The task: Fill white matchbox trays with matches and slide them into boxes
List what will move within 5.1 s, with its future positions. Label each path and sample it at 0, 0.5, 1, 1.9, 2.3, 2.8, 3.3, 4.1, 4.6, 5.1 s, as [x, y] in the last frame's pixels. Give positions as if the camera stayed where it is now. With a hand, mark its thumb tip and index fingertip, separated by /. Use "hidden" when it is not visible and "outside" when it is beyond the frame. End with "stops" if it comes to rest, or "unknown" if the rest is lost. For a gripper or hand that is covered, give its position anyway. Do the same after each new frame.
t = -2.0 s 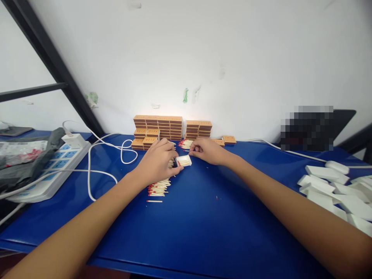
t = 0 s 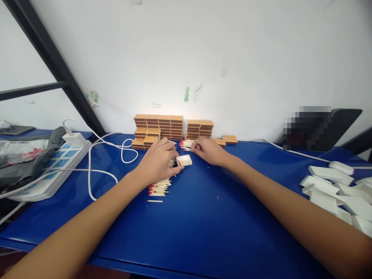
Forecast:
right hand: [192, 149]/[194, 152] [192, 150]/[196, 154] [189, 152]/[189, 155] [189, 148]/[191, 151] [187, 155]/[189, 158] [189, 149]/[188, 148] [190, 148]/[189, 150] [189, 148]/[188, 149] [190, 147]/[191, 150] [185, 154]/[186, 156]

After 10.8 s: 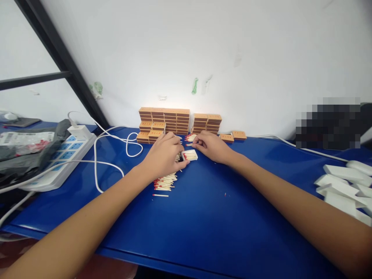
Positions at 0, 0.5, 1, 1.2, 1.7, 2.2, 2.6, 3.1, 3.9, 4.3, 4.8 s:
red-tipped wooden match: [191, 145] [191, 146] [188, 152] hidden hidden hidden hidden hidden hidden hidden hidden
right hand: [193, 145]/[196, 147] [194, 146]/[195, 147] [190, 151]/[194, 154] [195, 143]/[197, 145] [197, 142]/[199, 142] [198, 143]/[201, 146] [199, 144]/[201, 148] [195, 147]/[196, 150] [198, 142]/[196, 143] stops

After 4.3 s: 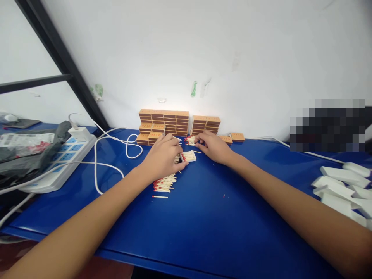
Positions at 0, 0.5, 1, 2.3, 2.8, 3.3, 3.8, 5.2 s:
right hand: [197, 144]/[196, 144] [196, 145]/[197, 147] [198, 146]/[198, 149] [195, 149]/[199, 152] [191, 153]/[193, 157] [195, 149]/[203, 154] [199, 150]/[199, 152] [194, 147]/[197, 149]

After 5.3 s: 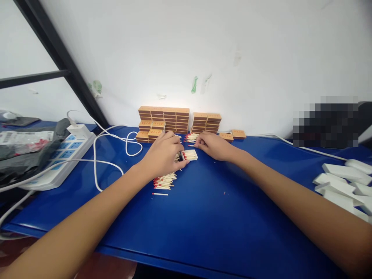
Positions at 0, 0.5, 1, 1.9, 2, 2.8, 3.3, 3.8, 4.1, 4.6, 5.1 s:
right hand: [195, 145]/[198, 147] [192, 144]/[196, 148] [195, 140]/[196, 143] [193, 143]/[195, 145] [196, 142]/[197, 144] [194, 143]/[189, 142] [196, 141]/[198, 144] [198, 147]/[202, 151] [194, 146]/[197, 150] [196, 141]/[195, 142] [196, 142]/[196, 144]

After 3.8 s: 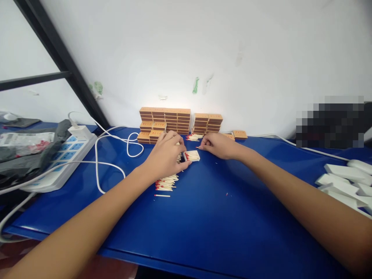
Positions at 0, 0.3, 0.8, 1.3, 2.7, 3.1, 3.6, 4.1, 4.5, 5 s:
white matchbox tray: [192, 157] [191, 156] [191, 156] [192, 156] [190, 155] [191, 155] [190, 154] [191, 155] [198, 160] [208, 173]
red-tipped wooden match: hidden hidden hidden [194, 143] [194, 144] [194, 142] [190, 150] hidden hidden hidden
left hand: [190, 162]/[186, 154] [190, 162]/[186, 154] [190, 161]/[185, 155] [190, 162]/[185, 155] [189, 160]/[185, 154] [190, 161]/[184, 154] [189, 159]/[184, 154] [189, 160]/[185, 154] [197, 167]/[192, 159] [206, 180]/[201, 171]
right hand: [199, 147]/[203, 151] [196, 147]/[198, 150] [197, 142]/[197, 142] [198, 143]/[197, 144] [195, 144]/[203, 148] [196, 143]/[199, 146] [193, 149]/[198, 153] [192, 156]/[195, 157] [205, 154]/[209, 155] [213, 172]/[212, 174]

